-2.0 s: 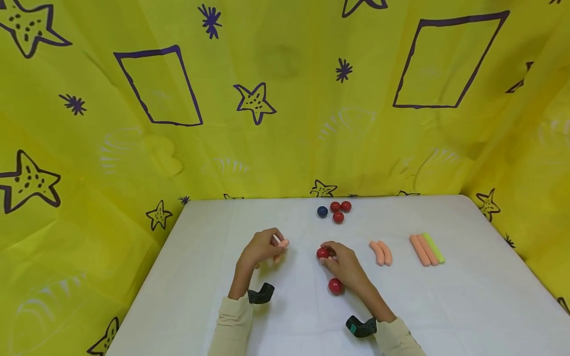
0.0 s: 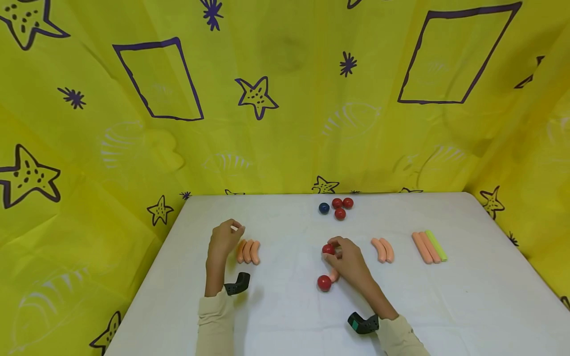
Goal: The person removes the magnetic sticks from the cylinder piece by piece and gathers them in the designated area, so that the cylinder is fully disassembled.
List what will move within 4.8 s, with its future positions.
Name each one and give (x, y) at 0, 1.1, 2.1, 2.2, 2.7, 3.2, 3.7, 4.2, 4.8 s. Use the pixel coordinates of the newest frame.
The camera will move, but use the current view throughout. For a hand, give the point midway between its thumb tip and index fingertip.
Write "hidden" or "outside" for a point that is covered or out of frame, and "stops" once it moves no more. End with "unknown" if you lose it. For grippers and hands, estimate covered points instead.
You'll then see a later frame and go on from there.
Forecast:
red magnetic ball: (328, 250) hidden (342, 247) stops
red magnetic ball: (324, 283) (312, 259) (312, 258) (312, 257) (304, 253) (305, 252) (307, 248) (308, 230) (313, 209)
curved peach magnetic stick: (335, 274) (325, 265) stops
left hand: (246, 230) (318, 260) (320, 260) (319, 261) (313, 255) (312, 253) (315, 250) (314, 231) (318, 210)
right hand: (331, 250) (328, 257) (324, 265) stops

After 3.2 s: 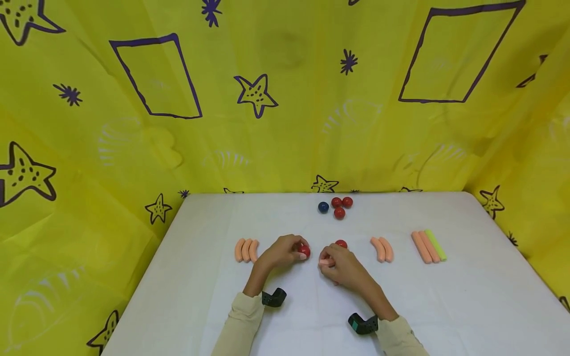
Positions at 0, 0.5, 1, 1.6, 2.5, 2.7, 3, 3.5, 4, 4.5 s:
red magnetic ball: (341, 244) (340, 245) (340, 245) (340, 246) (340, 246) (340, 245) (340, 246) (340, 247) (336, 246) (318, 254)
red magnetic ball: (305, 252) (307, 248) (307, 230) (312, 208) stops
curved peach magnetic stick: (325, 262) (325, 262) (325, 263) (326, 263) (326, 263) (326, 264) (326, 265) (329, 263) (334, 269) (334, 274)
left hand: (312, 253) (314, 249) (313, 231) (318, 209) (316, 209) (311, 212) (308, 224) (307, 248) (305, 252) (310, 261)
right hand: (325, 265) (324, 266) (323, 266) (323, 266) (323, 266) (323, 265) (331, 253) (344, 246) (342, 248) (327, 255)

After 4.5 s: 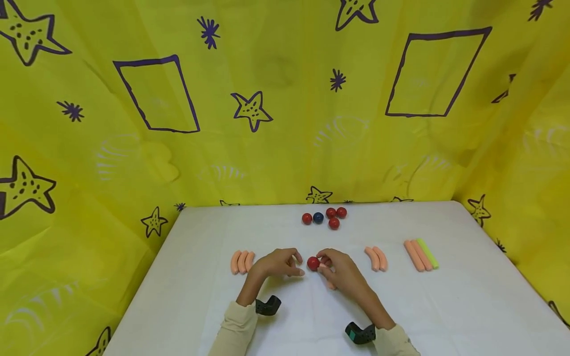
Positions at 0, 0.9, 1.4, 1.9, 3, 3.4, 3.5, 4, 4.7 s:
red magnetic ball: (313, 263) (310, 266) (310, 265) (309, 265) (293, 221) (298, 219) stops
curved peach magnetic stick: (330, 282) (323, 267) (323, 266) (326, 264) (326, 264) (327, 264) (327, 264) (326, 264) hidden
left hand: (306, 269) (317, 270) (317, 269) (316, 269) (301, 222) stops

